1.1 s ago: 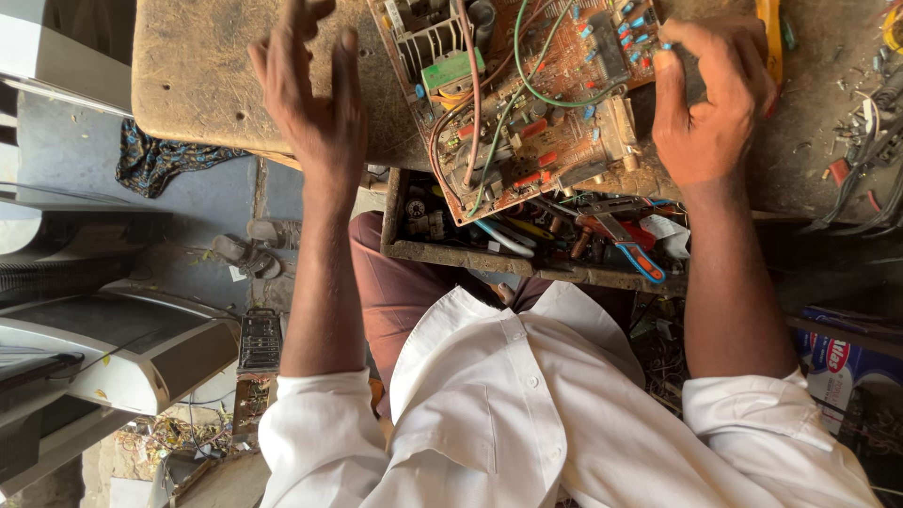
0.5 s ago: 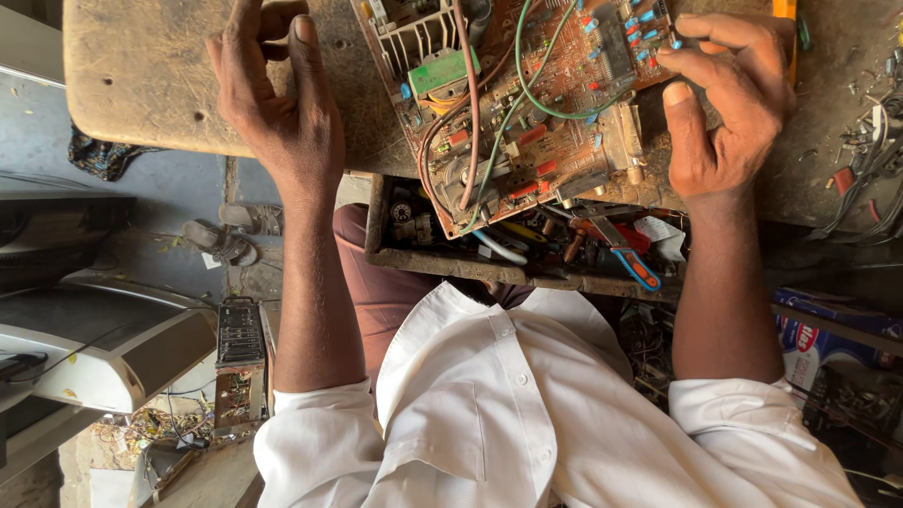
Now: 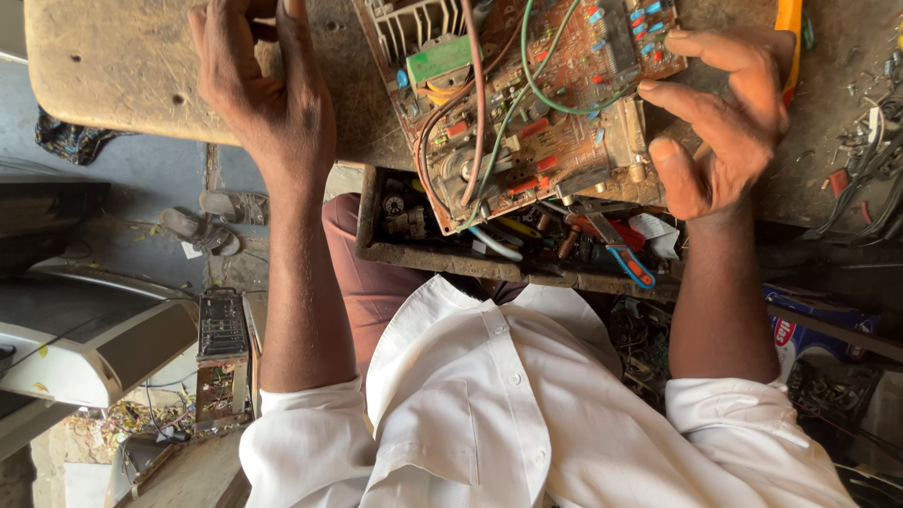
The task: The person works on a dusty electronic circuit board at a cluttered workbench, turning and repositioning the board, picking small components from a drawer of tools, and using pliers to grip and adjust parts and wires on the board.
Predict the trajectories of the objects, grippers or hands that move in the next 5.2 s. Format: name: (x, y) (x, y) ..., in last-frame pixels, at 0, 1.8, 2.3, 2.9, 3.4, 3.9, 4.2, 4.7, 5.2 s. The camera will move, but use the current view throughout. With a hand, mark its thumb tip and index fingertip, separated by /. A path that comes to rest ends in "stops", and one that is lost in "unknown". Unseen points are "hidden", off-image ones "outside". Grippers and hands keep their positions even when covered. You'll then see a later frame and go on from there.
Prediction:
right hand: (655, 144)/(649, 88) (538, 217)/(548, 182) (529, 199)/(542, 179) (536, 199)/(565, 153) (569, 203)/(596, 152) (563, 187)/(594, 153) (567, 184)/(596, 149) (566, 178)/(573, 153) (568, 181)/(572, 156)

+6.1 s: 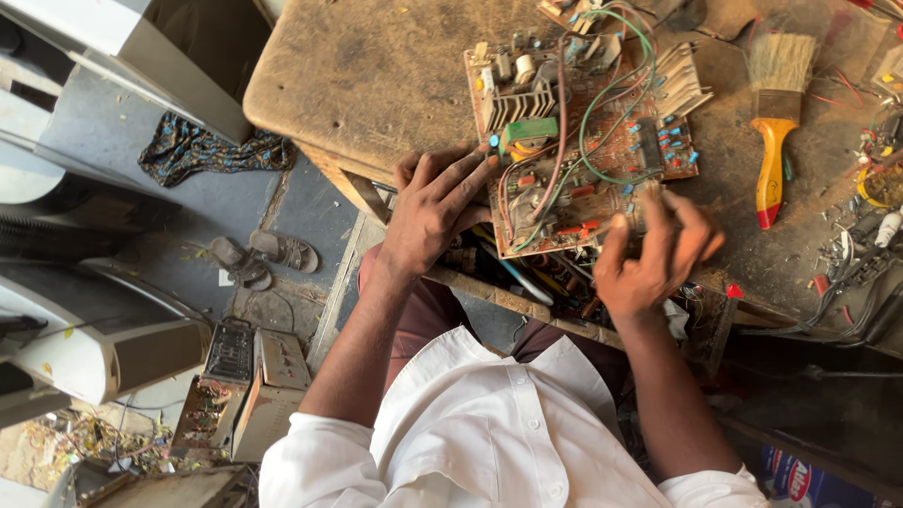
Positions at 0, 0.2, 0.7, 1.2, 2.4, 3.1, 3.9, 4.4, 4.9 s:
dusty brown circuit board with wires: (581, 135) (578, 135) (585, 121) (599, 127) (555, 101) (556, 108) (574, 121) stops
left hand: (492, 220)/(494, 154) (495, 224)/(494, 163) (561, 255)/(549, 198) (487, 158)/(463, 100) (459, 162)/(459, 125) (470, 161)/(458, 130) (446, 129)/(453, 107) (439, 137)/(454, 107) (437, 134)/(449, 110)
right hand: (621, 215)/(645, 190) (651, 201)/(659, 181) (689, 145)/(693, 116) (698, 137)/(707, 108) (701, 138)/(712, 127) (690, 129)/(697, 107) (700, 129)/(719, 107) stops

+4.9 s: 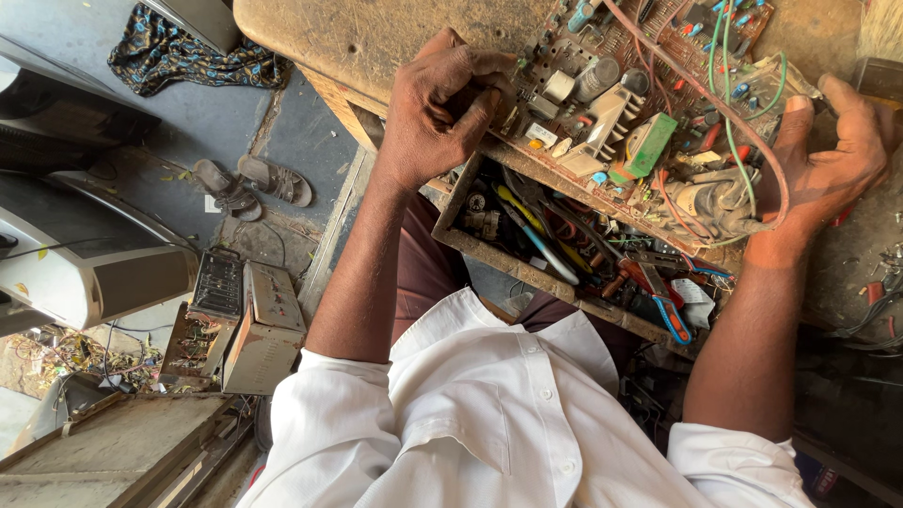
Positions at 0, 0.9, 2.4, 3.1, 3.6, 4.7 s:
dusty brown circuit board with wires: (652, 99) (666, 103) (736, 101) (752, 102) (748, 104) (720, 125)
left hand: (483, 91)/(505, 62) (494, 100)/(511, 50) (556, 161)/(542, 56) (560, 126)/(537, 44) (565, 145)/(544, 47) (518, 51)/(522, 36)
right hand: (796, 114)/(822, 87) (792, 128)/(821, 97) (813, 123)/(845, 97) (812, 129)/(862, 98) (809, 136)/(866, 101) (749, 181)/(756, 171)

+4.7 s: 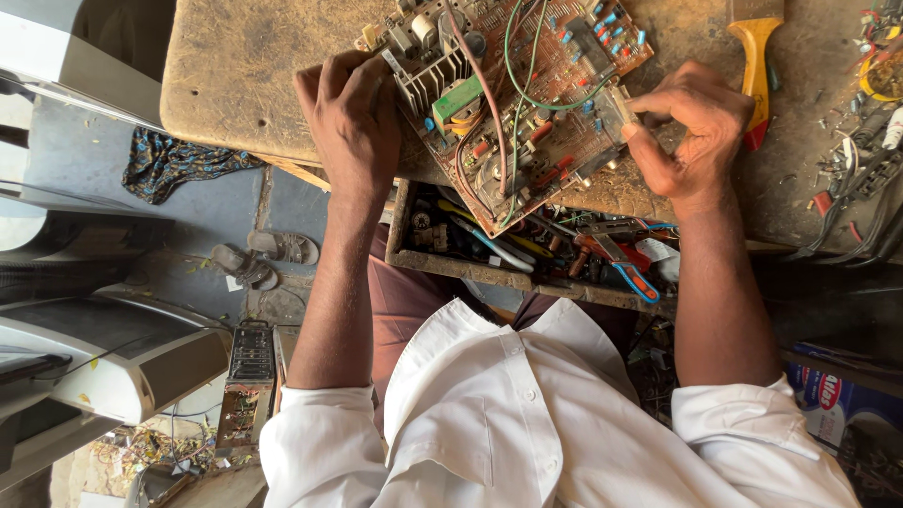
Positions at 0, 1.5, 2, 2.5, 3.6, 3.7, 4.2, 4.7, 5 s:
dusty brown circuit board with wires: (508, 87) (495, 141) (495, 141) (495, 141) (495, 109) (496, 106) (510, 102) stops
cutting pliers with blue and red handles: (618, 260) (618, 260) (608, 248) (630, 261) (625, 228) (634, 222) (626, 211) (603, 150) (611, 147)
right hand: (632, 124)/(635, 113) (634, 208)/(645, 198) (606, 266)/(610, 240) (634, 279)/(641, 273) (625, 234)/(606, 194) (628, 214)/(612, 181) (630, 201)/(608, 169) (646, 163)/(599, 133) (658, 163)/(616, 131)

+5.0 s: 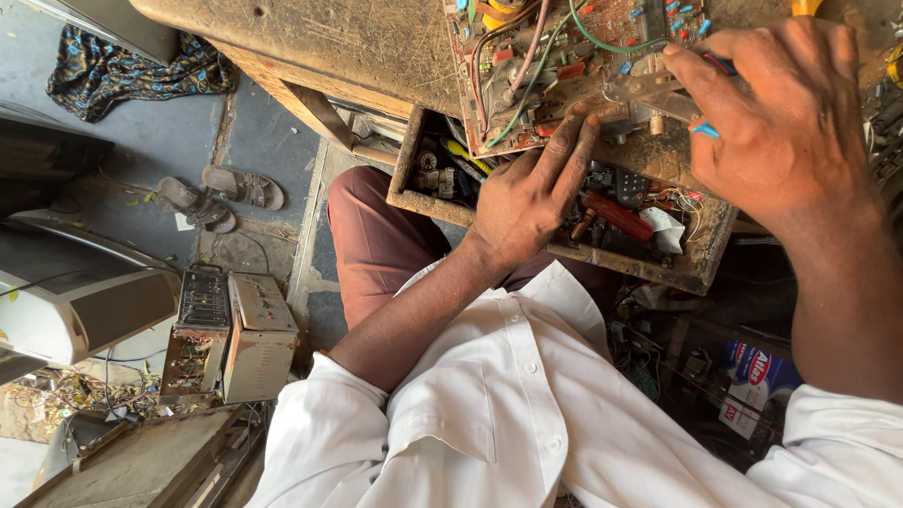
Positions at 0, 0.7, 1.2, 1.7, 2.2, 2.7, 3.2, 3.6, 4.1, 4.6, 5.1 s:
dusty brown circuit board with wires: (573, 17) (578, 16) (574, 15) (574, 17) (571, 18) (571, 23) (571, 22) (567, 25) (571, 28) (572, 25) (595, 22)
cutting pliers with blue and red handles: (663, 93) (667, 94) (661, 100) (639, 100) (620, 108) (639, 105) (617, 115) (609, 115) (616, 95) (614, 111) (669, 115)
left hand: (559, 178)/(591, 119) (572, 166)/(592, 115) (558, 166)/(588, 112) (521, 211)/(538, 147) (517, 206)/(537, 148) (517, 210)/(535, 151) (517, 210)/(535, 151) (514, 209)/(535, 155) (508, 208)/(532, 156) (547, 185)/(544, 140) (566, 111)/(573, 84)
right hand: (718, 113)/(687, 68) (715, 114)/(682, 67) (705, 113)/(672, 71) (693, 120)/(658, 77) (662, 111)/(633, 81) (701, 118)/(664, 82) (663, 119)/(633, 91) (652, 128)/(627, 91) (670, 123)/(651, 71) (657, 104)/(636, 70) (710, 128)/(700, 85)

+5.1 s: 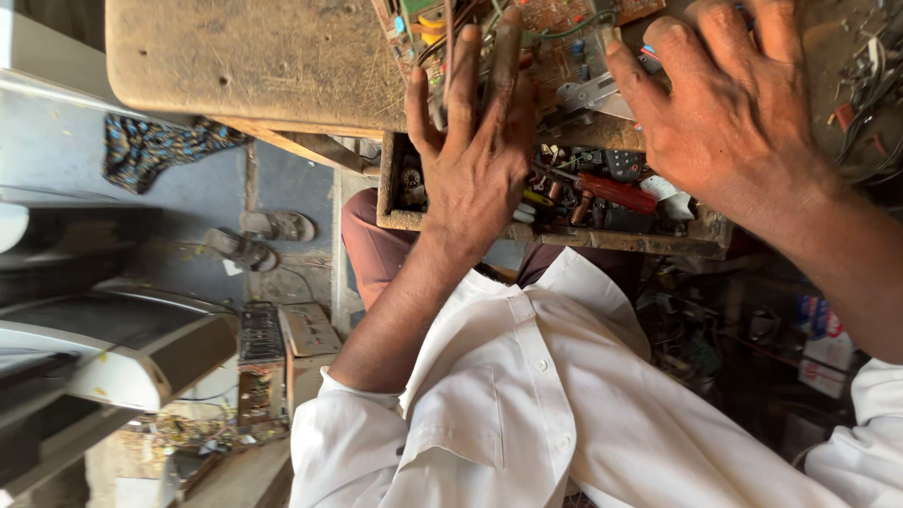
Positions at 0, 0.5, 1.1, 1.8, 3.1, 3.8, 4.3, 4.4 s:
dusty brown circuit board with wires: (522, 17) (545, 17) (540, 18) (531, 27) stops
cutting pliers with blue and red handles: (610, 95) (628, 98) (585, 100) (565, 112) (544, 96) hidden hidden hidden
left hand: (513, 110)/(514, 81) (523, 99)/(520, 99) (519, 112)/(522, 93) (516, 122)/(518, 107) (515, 126)/(508, 115) (519, 127)/(514, 107) (520, 125)/(518, 101) (519, 128)/(520, 103)
right hand: (659, 97)/(634, 58) (678, 87)/(655, 49) (615, 93)/(609, 53) (590, 105)/(597, 60) (594, 91)/(625, 67) (603, 93)/(625, 71) (610, 94)/(632, 85) (611, 99)/(634, 92)

